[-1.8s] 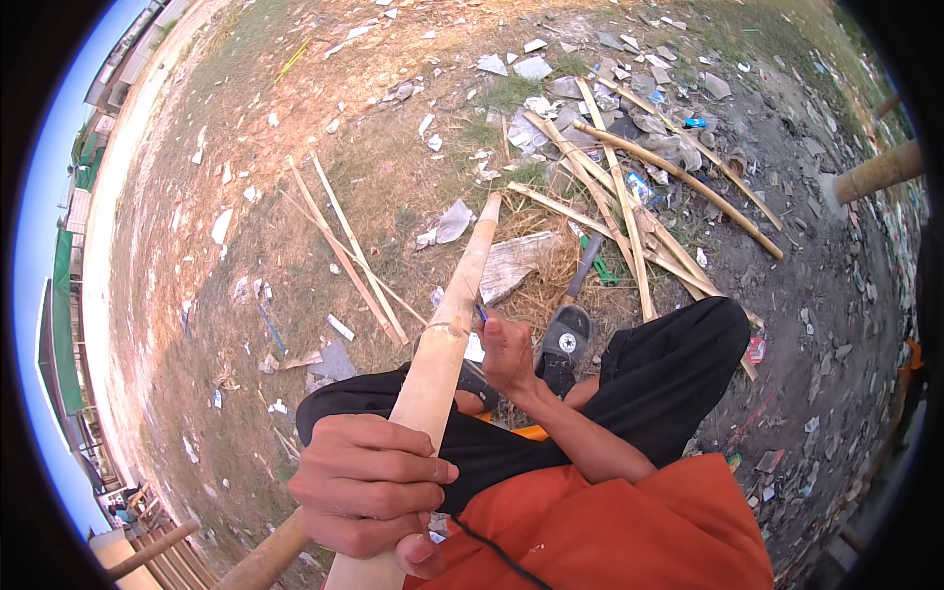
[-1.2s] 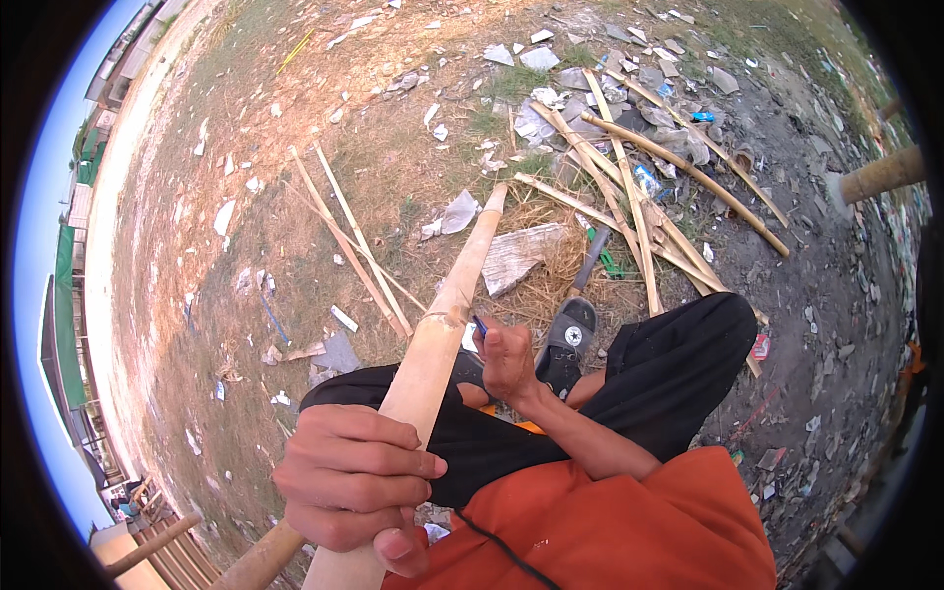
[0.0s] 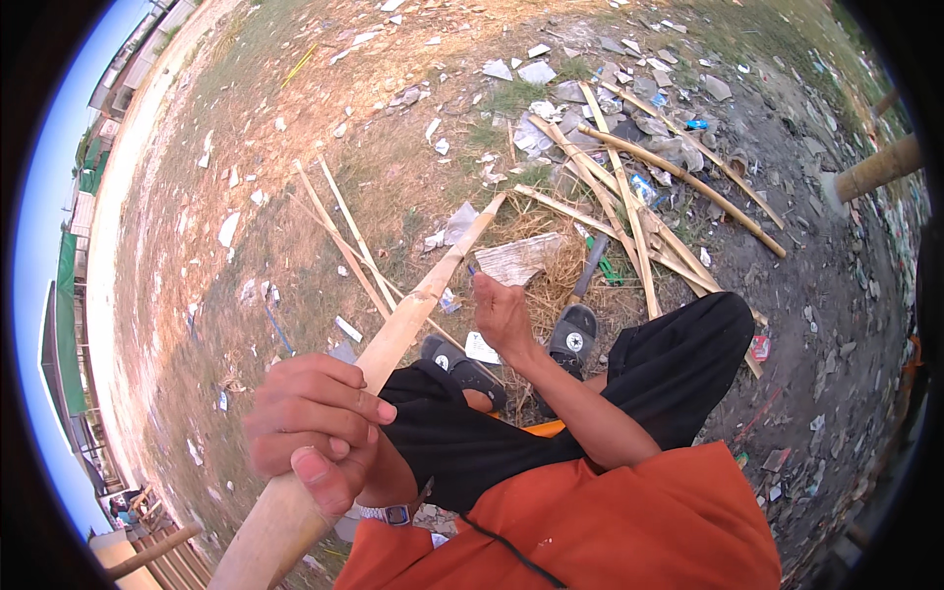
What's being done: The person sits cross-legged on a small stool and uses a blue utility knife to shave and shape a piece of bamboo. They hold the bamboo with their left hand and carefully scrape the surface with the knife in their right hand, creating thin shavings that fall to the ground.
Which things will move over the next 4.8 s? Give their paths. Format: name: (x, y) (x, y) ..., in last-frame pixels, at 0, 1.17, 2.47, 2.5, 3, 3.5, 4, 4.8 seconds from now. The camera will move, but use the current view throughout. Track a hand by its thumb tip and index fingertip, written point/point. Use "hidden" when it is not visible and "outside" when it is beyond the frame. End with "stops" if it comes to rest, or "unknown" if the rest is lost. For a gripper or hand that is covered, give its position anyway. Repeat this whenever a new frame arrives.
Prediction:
long split bamboo strip: (407, 316) hidden (255, 447) (254, 450) (323, 416) (352, 418) (349, 445) (367, 527)
blue utility knife: (474, 271) (429, 314) (451, 313) (449, 319) (488, 327) (496, 316) (455, 367) (505, 321)
right hand: (482, 270)/(484, 294) (436, 324)/(451, 342) (459, 331)/(476, 343) (456, 332)/(472, 344) (492, 341)/(495, 349) (489, 334)/(502, 341) (465, 377)/(478, 377) (501, 335)/(514, 339)

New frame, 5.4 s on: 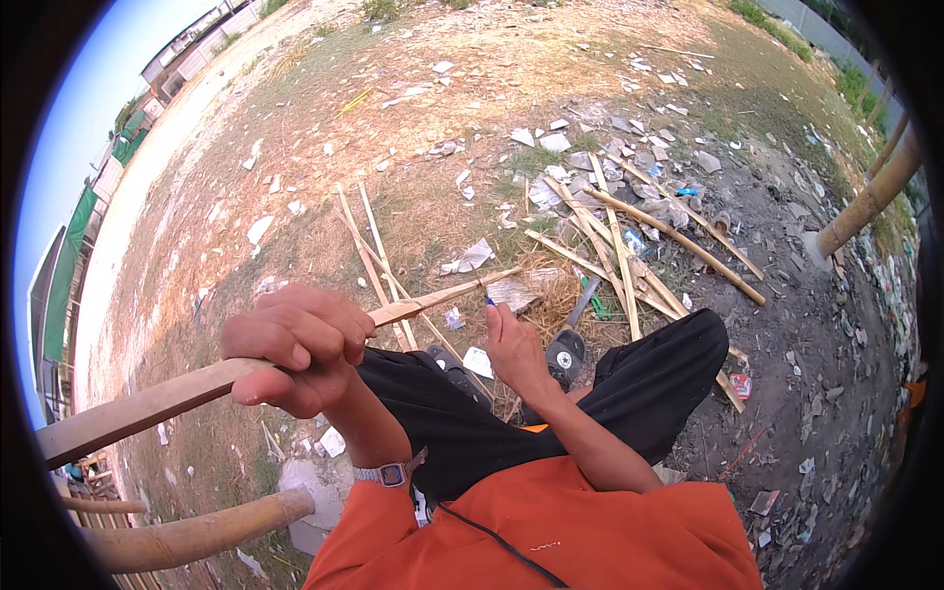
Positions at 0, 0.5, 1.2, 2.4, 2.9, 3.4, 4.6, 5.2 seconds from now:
long split bamboo strip: (383, 314) (368, 322) (374, 321) (414, 324) (413, 354) (371, 309) (425, 281) (407, 279)
blue utility knife: (490, 301) (470, 308) (461, 306) (477, 332) (485, 346) (488, 327) (477, 299) (471, 297)
left hand: (227, 397)/(284, 345) (221, 417)/(273, 362) (202, 417)/(259, 364) (240, 489)/(294, 424) (236, 518)/(273, 455) (208, 397)/(272, 343) (283, 358)/(355, 317) (264, 348)/(335, 308)
right hand: (489, 311)/(495, 321) (475, 317)/(481, 327) (463, 317)/(473, 328) (479, 342)/(485, 343) (492, 348)/(502, 356) (494, 335)/(499, 342) (473, 306)/(479, 313) (475, 299)/(480, 307)

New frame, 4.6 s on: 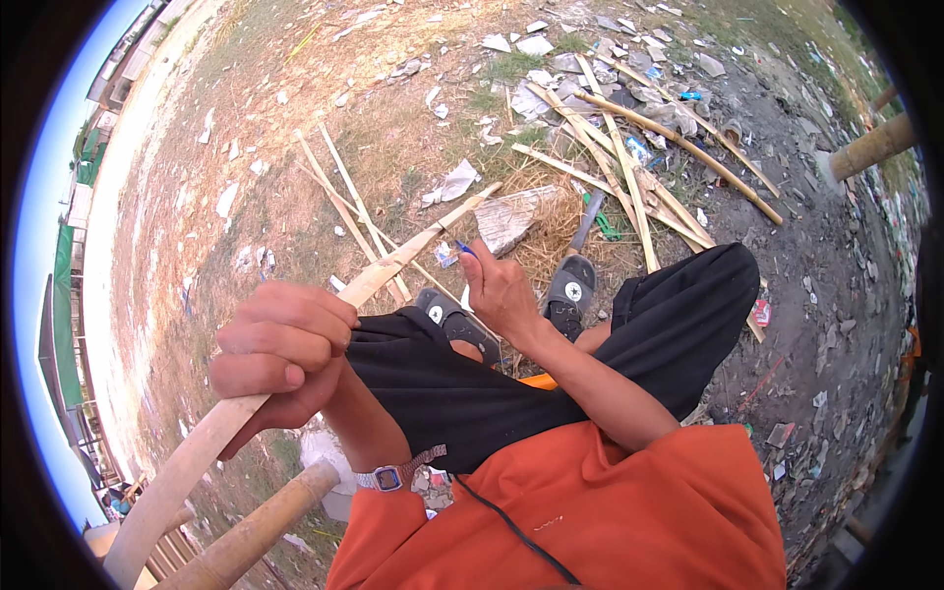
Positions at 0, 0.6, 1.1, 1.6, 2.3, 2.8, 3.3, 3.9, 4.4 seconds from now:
long split bamboo strip: (370, 279) (348, 274) (362, 273) (348, 266) (370, 263) (359, 273) (358, 270) (369, 270) (367, 253)
blue utility knife: (463, 248) (456, 244) (460, 237) (465, 215) (498, 208) (454, 245) (448, 246) (465, 229) (505, 211)
left hand: (213, 450)/(280, 368) (197, 425)/(258, 349) (212, 448)/(276, 366) (197, 424)/(261, 349) (225, 414)/(293, 325) (228, 417)/(299, 330) (215, 410)/(282, 321) (225, 425)/(295, 334) (225, 424)/(294, 326)
right hand: (459, 258)/(469, 264) (460, 247)/(469, 255) (468, 240)/(476, 248) (470, 232)/(481, 234) (500, 209)/(505, 223) (462, 251)/(471, 248) (457, 259)/(468, 255) (481, 237)/(488, 235) (498, 215)/(504, 206)

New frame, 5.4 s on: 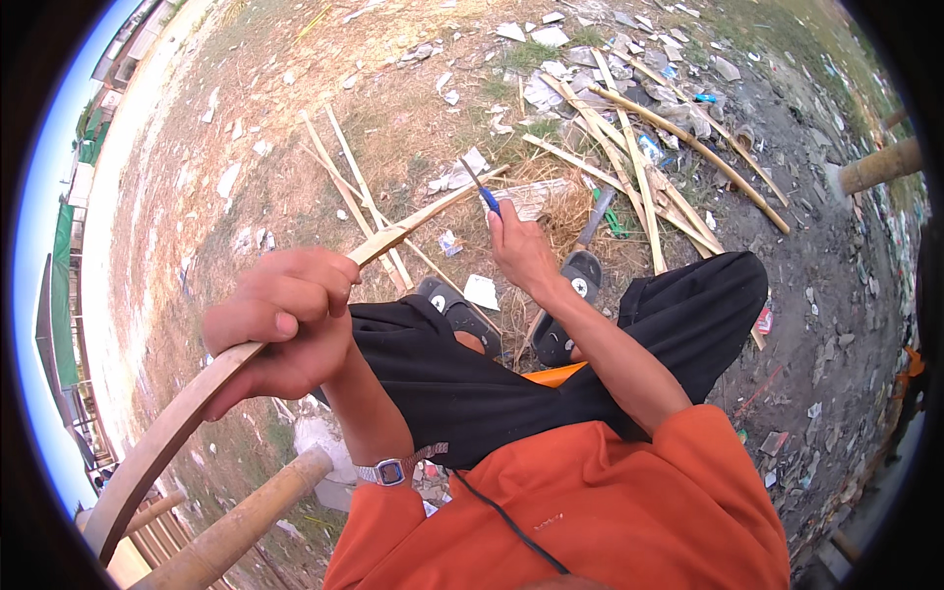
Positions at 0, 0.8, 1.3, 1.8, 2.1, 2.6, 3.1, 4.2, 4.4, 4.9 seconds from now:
long split bamboo strip: (375, 246) (372, 246) (365, 258) (402, 243) (378, 252) (398, 258) (390, 250) (380, 269) (399, 272) (412, 268)
blue utility knife: (488, 199) (506, 198) (494, 193) (513, 195) (491, 185) (531, 184) (534, 208) (502, 255) (497, 265) (475, 275)
left hand: (205, 422)/(278, 320) (204, 408)/(264, 304) (221, 424)/(287, 318) (228, 428)/(301, 307) (222, 424)/(291, 315) (230, 425)/(317, 314) (224, 432)/(307, 320) (273, 486)/(322, 363) (337, 485)/(342, 374) (345, 375)/(347, 361)
right hand: (496, 220)/(506, 218) (510, 215)/(517, 212) (508, 217)/(519, 216) (512, 210)/(523, 208) (500, 210)/(511, 209) (520, 191)/(524, 196) (531, 217)/(536, 226) (503, 267)/(516, 279) (510, 281)/(520, 294) (489, 289)/(493, 306)

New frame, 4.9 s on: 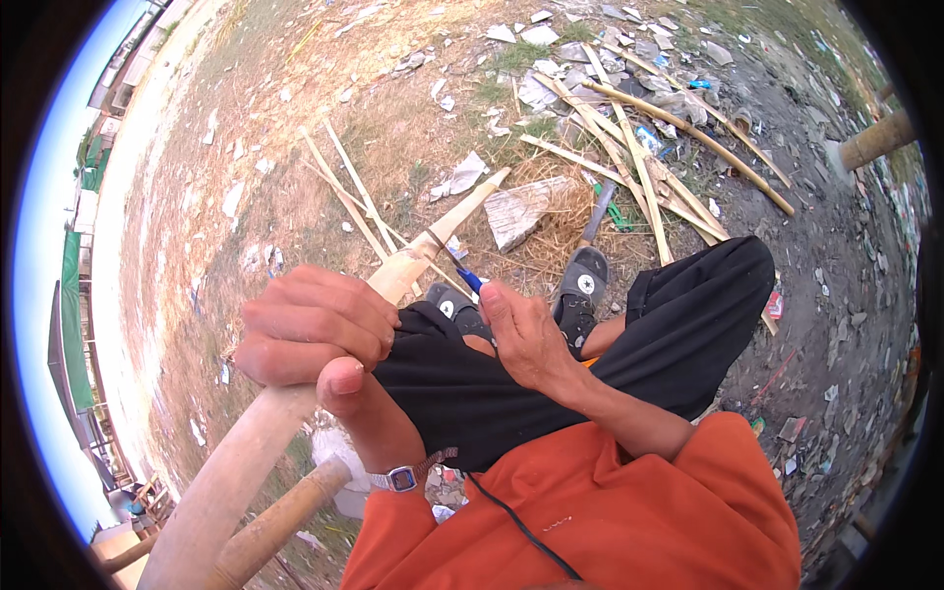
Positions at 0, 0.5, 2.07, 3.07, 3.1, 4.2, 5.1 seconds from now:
long split bamboo strip: (395, 274) (410, 280) (367, 264) (241, 328) (247, 330) (269, 299) (357, 286)
blue utility knife: (470, 279) (472, 269) (494, 215) (506, 206) (508, 206) (487, 219) (495, 222)
left hand: (336, 378)/(342, 367) (346, 379)/(357, 371) (252, 319)/(289, 340) (240, 292)/(272, 304) (246, 297)/(277, 309) (346, 284)/(338, 288) (287, 334)/(305, 347)
right hand: (485, 292)/(492, 308) (485, 281)/(494, 298) (500, 219)/(505, 239) (505, 210)/(516, 228) (509, 211)/(519, 228) (497, 224)/(498, 262) (496, 232)/(502, 249)

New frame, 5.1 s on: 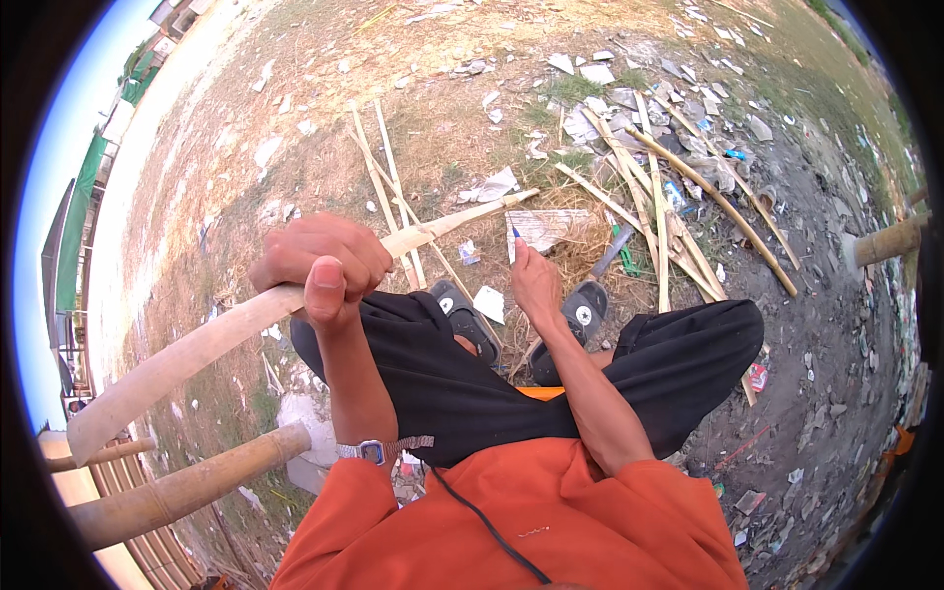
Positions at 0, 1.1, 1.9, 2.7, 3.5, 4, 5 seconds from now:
long split bamboo strip: (401, 240) (399, 218) (391, 205) (387, 218) (370, 217) (375, 218) (338, 207)
blue utility knife: (516, 235) (540, 219) (419, 393) (495, 232) (496, 226) (495, 222) (377, 417)
left hand: (328, 262)/(336, 282) (315, 208)/(325, 236) (397, 105)/(393, 123) (322, 244)/(327, 258) (269, 231)/(293, 270) (279, 232)/(301, 270) (250, 184)/(262, 217)
right hand: (515, 244)/(516, 261) (540, 226)/(558, 237) (392, 432)/(406, 423) (496, 245)/(499, 269) (496, 235)/(498, 254) (511, 232)/(511, 253) (383, 442)/(391, 421)

